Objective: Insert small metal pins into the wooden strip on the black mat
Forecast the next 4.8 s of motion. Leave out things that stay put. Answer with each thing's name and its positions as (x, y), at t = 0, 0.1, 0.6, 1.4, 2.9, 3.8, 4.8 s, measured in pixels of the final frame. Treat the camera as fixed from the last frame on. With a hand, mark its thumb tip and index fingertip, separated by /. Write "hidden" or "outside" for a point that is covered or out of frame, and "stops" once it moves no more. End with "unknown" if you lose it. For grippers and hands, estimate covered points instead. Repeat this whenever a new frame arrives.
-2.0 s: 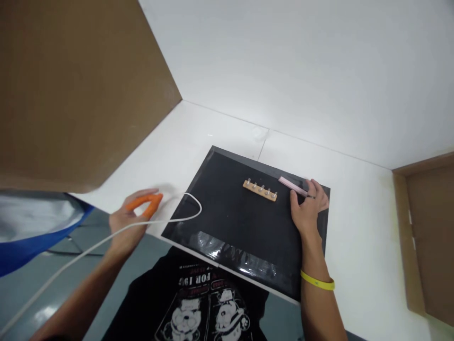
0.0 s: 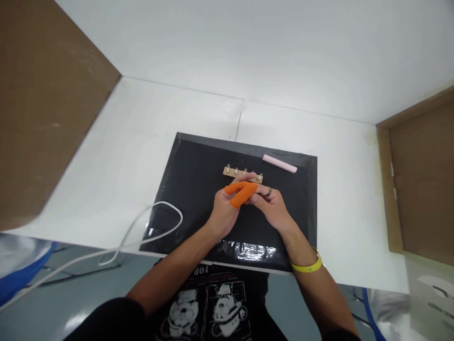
metal tweezers: hidden hidden hidden (249, 196) (240, 210) hidden (261, 217)
left hand: (255, 193)/(253, 179) (256, 193)/(253, 179) (255, 193)/(253, 183) (232, 183)/(242, 179) (230, 180)/(239, 176) (210, 198)/(215, 185) (232, 173)/(233, 173)
right hand: (249, 198)/(243, 199) (248, 198)/(243, 198) (249, 198)/(244, 201) (249, 201)/(248, 207) (244, 211)/(246, 216) (251, 207)/(253, 210) (261, 217)/(257, 215)

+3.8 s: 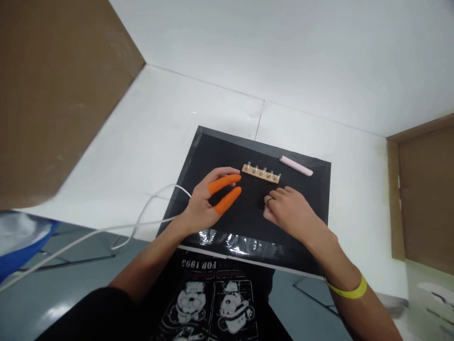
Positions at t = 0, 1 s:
left hand: (237, 192)/(244, 180) (250, 171)/(251, 171)
right hand: (266, 205)/(268, 208) (280, 215)/(276, 213)

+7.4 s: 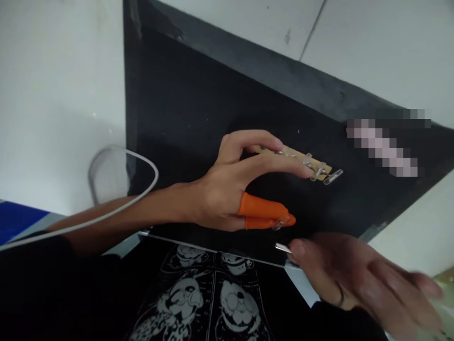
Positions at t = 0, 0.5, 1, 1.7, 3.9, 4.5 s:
small metal pin with clear tip: (279, 225) (278, 224) (281, 219) (277, 185) (273, 201) hidden
left hand: (292, 220)/(303, 182) (290, 219)/(303, 179) (285, 213)/(303, 190) (271, 180)/(269, 180) (270, 190)/(261, 177) unknown

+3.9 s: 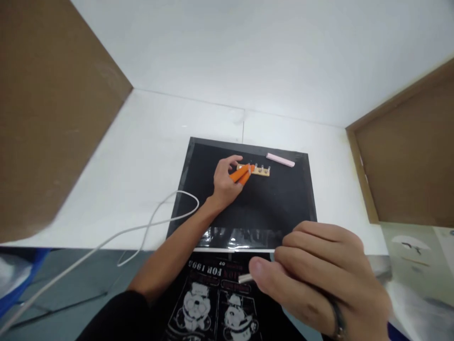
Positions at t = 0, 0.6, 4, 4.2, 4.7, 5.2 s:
metal tweezers: (248, 278) (343, 68) (266, 106) (253, 91) (247, 98) (262, 93)
small metal pin with clear tip: (250, 169) (279, 88) (264, 67) (263, 69) (263, 72) (266, 76)
left hand: (248, 168)/(243, 158) (281, 93)/(283, 95) (268, 67)/(265, 64) (267, 71)/(263, 67) (268, 76)/(263, 74) (271, 73)/(269, 79)
right hand: (254, 255)/(265, 298) (329, 116)/(324, 89) (279, 106)/(269, 99) (264, 95)/(255, 84) (253, 98)/(248, 101) (273, 97)/(263, 91)

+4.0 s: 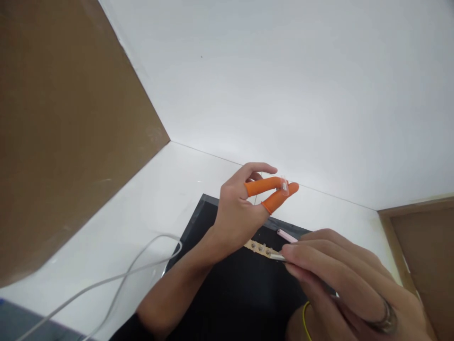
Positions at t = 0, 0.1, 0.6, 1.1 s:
metal tweezers: (281, 257) (268, 235) (261, 224) (279, 229)
right hand: (297, 256)/(285, 259) (281, 236)/(271, 240) (268, 225)/(262, 231) (292, 236)/(280, 235)

